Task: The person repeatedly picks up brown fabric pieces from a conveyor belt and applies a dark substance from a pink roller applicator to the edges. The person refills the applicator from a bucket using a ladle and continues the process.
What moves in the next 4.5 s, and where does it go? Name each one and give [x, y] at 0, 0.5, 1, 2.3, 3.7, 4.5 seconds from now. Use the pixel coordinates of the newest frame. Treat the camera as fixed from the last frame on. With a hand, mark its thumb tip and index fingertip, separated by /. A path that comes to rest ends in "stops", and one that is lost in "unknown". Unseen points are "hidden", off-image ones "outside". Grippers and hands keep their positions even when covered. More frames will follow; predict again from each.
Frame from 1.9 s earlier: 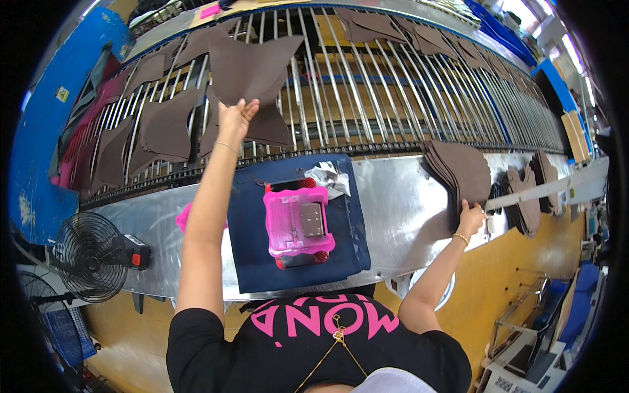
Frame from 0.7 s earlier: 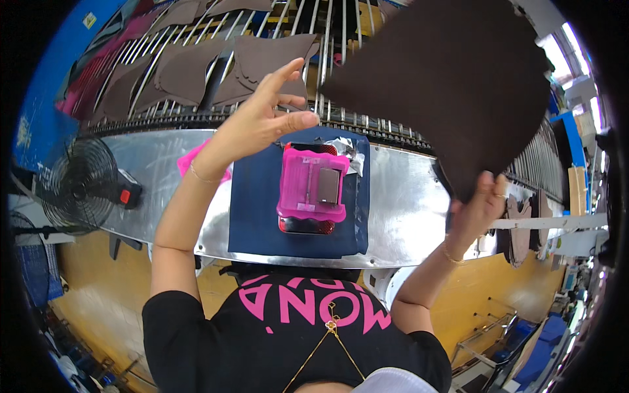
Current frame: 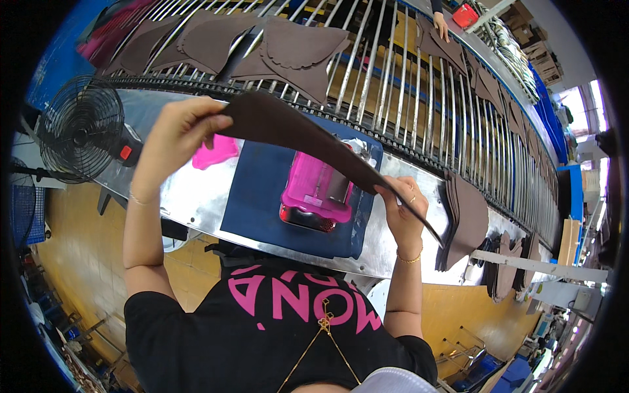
brown scalloped fabric piece: [314, 142] [437, 231] [412, 99] [376, 98] stops
brown scalloped fabric piece: [469, 214] [469, 214] [469, 214] [469, 216] [342, 90] [473, 210]
left hand: [224, 121]/[224, 118] [351, 182]/[351, 175] [294, 109]/[301, 87] [252, 105]/[256, 86] [195, 107]/[197, 100] [378, 175]/[377, 169]
right hand: [379, 188]/[379, 182] [451, 243]/[453, 238] [443, 145]/[443, 140] [454, 242]/[460, 253] [360, 179]/[363, 177] [477, 254]/[478, 249]

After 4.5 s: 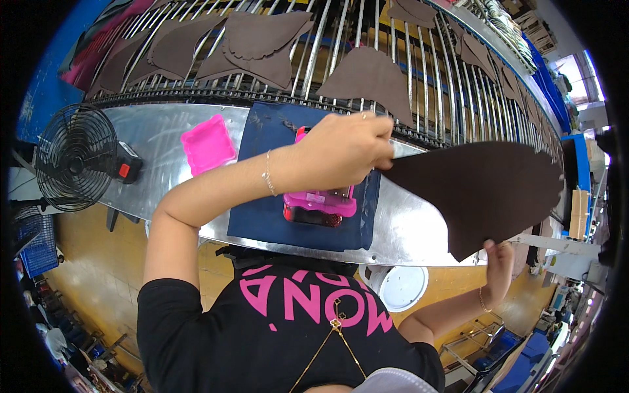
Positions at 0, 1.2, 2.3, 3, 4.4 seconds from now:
brown scalloped fabric piece: [482, 192] [348, 63] stops
brown scalloped fabric piece: [479, 199] [479, 199] [478, 194] [376, 73] [494, 187]
left hand: [380, 164]/[379, 159] [238, 83]/[234, 56] [275, 102]/[272, 70] [235, 81]/[239, 79] [459, 169]/[455, 139]
right hand: [488, 236]/[490, 230] [458, 148]/[460, 154] [474, 217]/[482, 229] [402, 157]/[420, 129] [510, 236]/[514, 231]

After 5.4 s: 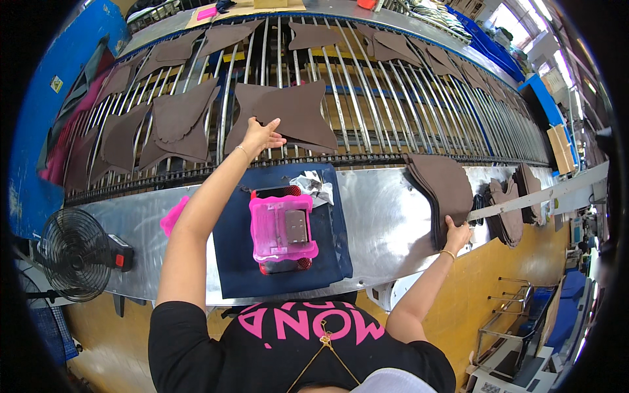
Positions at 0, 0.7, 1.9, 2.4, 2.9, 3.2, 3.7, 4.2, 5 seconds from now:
brown scalloped fabric piece: [287, 110] [277, 122] [277, 122] [277, 122] [277, 122] [277, 122] [277, 122] [277, 122] hidden
brown scalloped fabric piece: [445, 187] [448, 187] [289, 124] [284, 205] [430, 210] [419, 194] [270, 85] [259, 102] [251, 106]
brown scalloped fabric piece: hidden hidden [430, 211] [430, 211] [430, 211] [430, 211] [430, 211] [446, 189] [261, 124]
left hand: [277, 120]/[256, 118] [253, 131]/[241, 113] [147, 163]/[148, 153] [223, 212]/[220, 212] [353, 222]/[368, 183] [368, 192]/[376, 171] [255, 104]/[256, 103] [242, 115]/[225, 116] [143, 193]/[144, 184]
right hand: [446, 218]/[465, 223] [444, 222]/[457, 230] [311, 209]/[311, 194] [360, 226]/[351, 214] [485, 228]/[486, 223] [475, 193]/[471, 179] [465, 213]/[474, 217] [466, 209]/[475, 214] [310, 206]/[318, 201]

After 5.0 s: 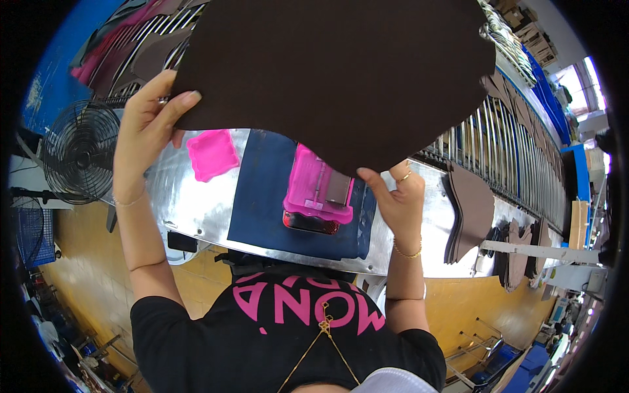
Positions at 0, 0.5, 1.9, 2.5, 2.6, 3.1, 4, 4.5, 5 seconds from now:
brown scalloped fabric piece: [339, 74] [366, 161] [392, 100] stops
brown scalloped fabric piece: [473, 206] [473, 206] [473, 206] [476, 205] [477, 205] [523, 149] [366, 166] [455, 219] [478, 113]
left hand: [192, 95]/[196, 87] [264, 151]/[263, 150] [250, 118]/[252, 100] [267, 125]/[272, 104] [262, 126]/[267, 105] [305, 117]/[306, 91] [261, 147]/[258, 145] [366, 189]/[363, 182] [327, 96]/[322, 64]
right hand: [362, 170]/[372, 168] [393, 207]/[396, 200] [471, 184]/[481, 190] [465, 237]/[472, 251] [467, 237]/[474, 250] [505, 210]/[507, 202] [389, 209]/[392, 200] [452, 256]/[456, 250] [481, 141]/[478, 152]

